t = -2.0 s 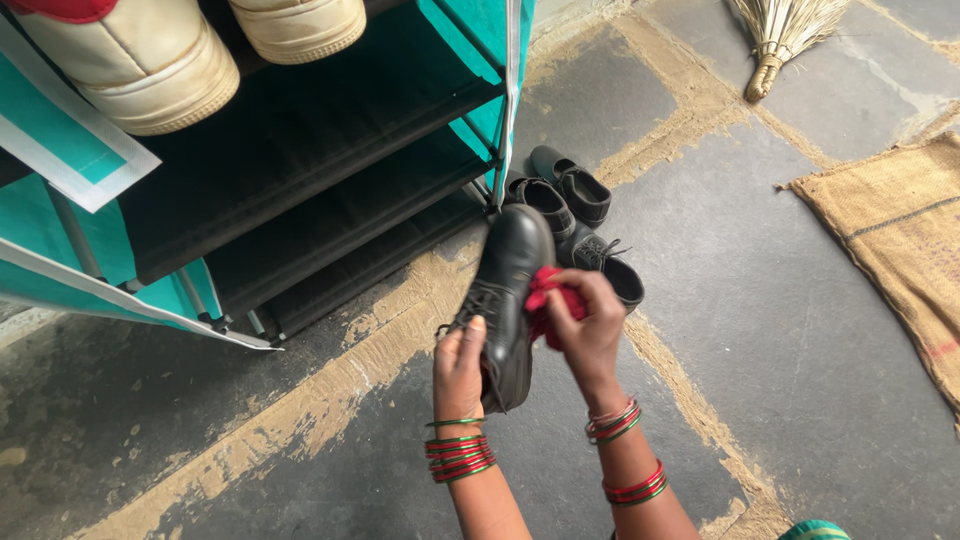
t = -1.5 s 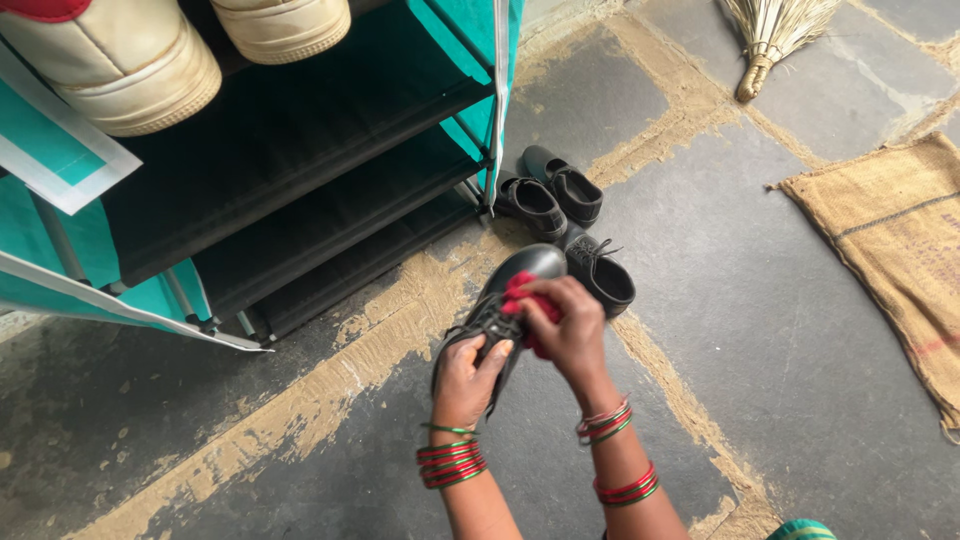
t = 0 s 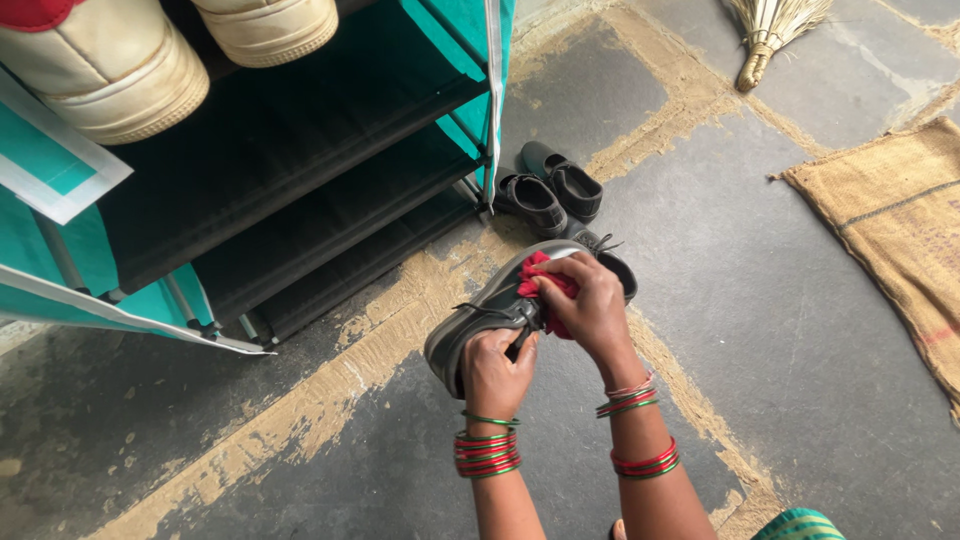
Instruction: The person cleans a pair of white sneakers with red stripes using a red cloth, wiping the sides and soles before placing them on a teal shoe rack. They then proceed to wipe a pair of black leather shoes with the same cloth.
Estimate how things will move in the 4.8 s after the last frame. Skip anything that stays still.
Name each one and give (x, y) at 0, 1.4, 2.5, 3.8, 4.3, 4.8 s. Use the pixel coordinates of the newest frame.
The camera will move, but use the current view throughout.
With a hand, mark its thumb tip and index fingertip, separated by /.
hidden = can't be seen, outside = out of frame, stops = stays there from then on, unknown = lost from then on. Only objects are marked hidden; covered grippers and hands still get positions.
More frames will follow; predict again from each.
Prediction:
red cloth: (549, 288) (592, 276) (538, 310) (613, 357) (520, 330) (564, 309)
left hand: (536, 336)/(525, 338) (511, 319)/(522, 317) (519, 329)/(504, 307) (437, 330)/(497, 299) (461, 323)/(501, 313) (496, 324)/(499, 304)
right hand: (541, 282)/(546, 266) (602, 254)/(606, 240) (519, 303)/(512, 288) (580, 341)/(575, 337) (505, 327)/(499, 307) (554, 296)/(548, 278)

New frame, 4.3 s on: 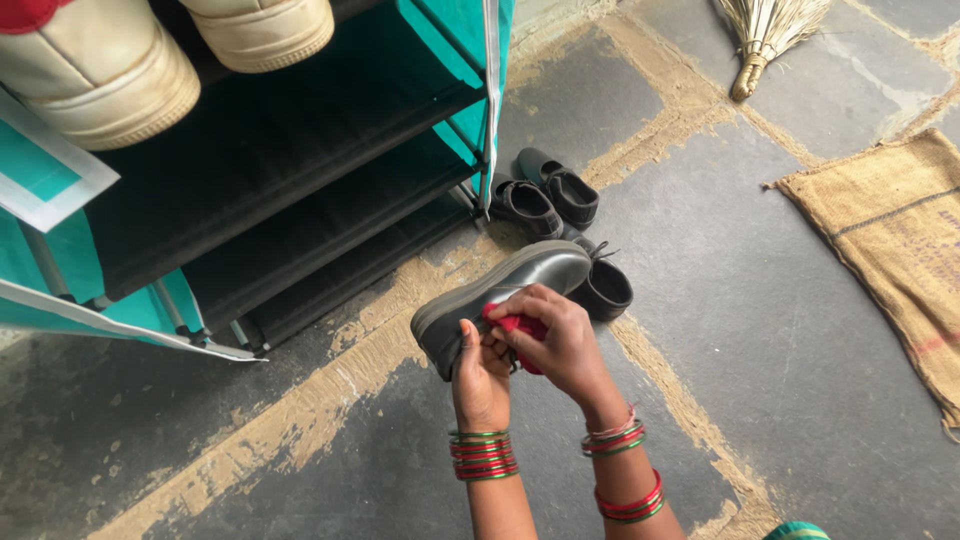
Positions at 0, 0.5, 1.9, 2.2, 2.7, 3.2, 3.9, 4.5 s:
black lace-up leather shoe: (495, 300) (500, 306) (515, 320) (507, 308) (497, 298) (488, 302) (472, 315) (491, 322)
red cloth: (519, 333) (563, 313) (557, 326) (548, 325) (518, 316) (527, 319) (530, 345) (520, 316)
left hand: (459, 325)/(499, 316) (495, 327)/(497, 307) (528, 338)/(530, 334) (497, 315)/(513, 305) (476, 319)/(501, 299) (459, 320)/(484, 301) (431, 331)/(457, 311) (470, 322)/(493, 311)
right hand: (504, 331)/(498, 310) (553, 300)/(547, 282) (540, 313)/(538, 300) (534, 314)/(534, 301) (513, 313)/(514, 299) (518, 303)/(523, 295) (531, 321)/(533, 317) (504, 302)/(509, 293)

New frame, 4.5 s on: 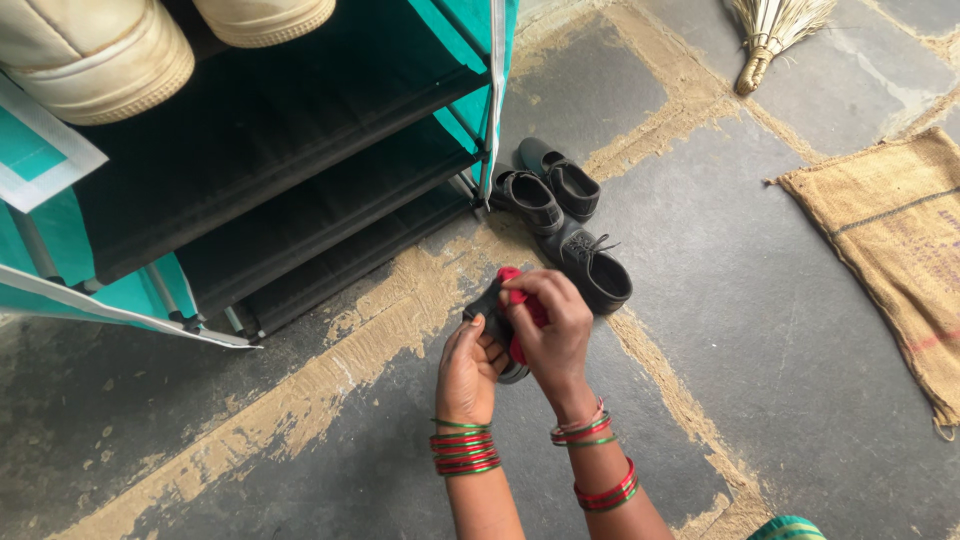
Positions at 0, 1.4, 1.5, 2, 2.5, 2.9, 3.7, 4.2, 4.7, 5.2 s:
black lace-up leather shoe: (492, 316) (506, 352) (491, 358) (477, 295) (486, 326) (466, 311) (474, 320) (512, 353) (516, 360) (498, 319)
red cloth: (522, 310) (534, 333) (509, 343) (468, 356) (497, 327) (477, 358) (501, 360) (536, 324) (534, 329) (534, 377)
left hand: (471, 316)/(494, 306) (491, 311)/(496, 345) (468, 313)/(484, 338) (428, 323)/(452, 350) (447, 323)/(453, 359) (412, 324)/(430, 361) (444, 320)/(457, 357) (501, 338)/(466, 371) (519, 342)/(478, 370) (471, 324)/(457, 364)
right hand: (506, 296)/(511, 287) (532, 300)/(531, 288) (508, 309)/(515, 288) (450, 353)/(466, 330) (481, 319)/(493, 309) (464, 349)/(478, 335) (479, 358)/(489, 341) (518, 312)/(527, 301) (519, 312)/(522, 298) (508, 371)/(507, 359)

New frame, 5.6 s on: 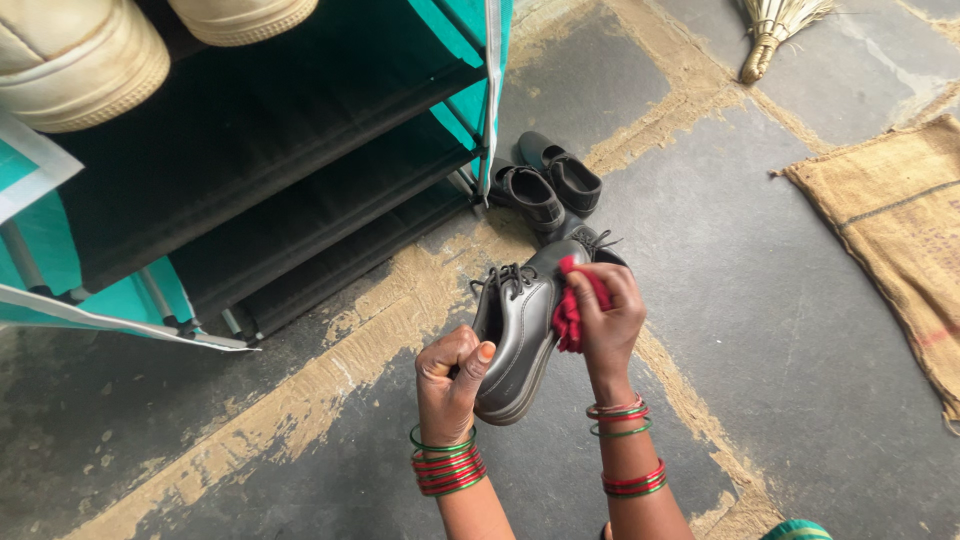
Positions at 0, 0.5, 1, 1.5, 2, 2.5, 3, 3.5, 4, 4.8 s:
black lace-up leather shoe: (525, 330) (537, 329) (548, 305) (539, 307) (547, 330) (493, 336) (468, 284) (514, 301) (477, 331) (510, 321)
red cloth: (578, 305) (605, 310) (617, 302) (592, 308) (619, 279) (498, 285) (503, 303) (586, 232) (491, 308) (591, 271)
left hand: (495, 345)/(461, 378) (513, 364)/(466, 382) (529, 339)/(506, 336) (531, 328)/(516, 323) (528, 333)/(531, 326) (469, 325)/(484, 320) (455, 310)/(466, 296) (544, 328)/(538, 311) (522, 334)/(512, 315) (531, 346)/(528, 329)
right hand: (571, 277)/(576, 271) (595, 282)/(597, 266) (599, 284)/(629, 247) (576, 289)/(597, 251) (609, 254)/(641, 224) (508, 306)/(507, 276) (485, 329)/(509, 285) (581, 237)/(590, 209) (507, 327)/(486, 304) (603, 271)/(598, 245)

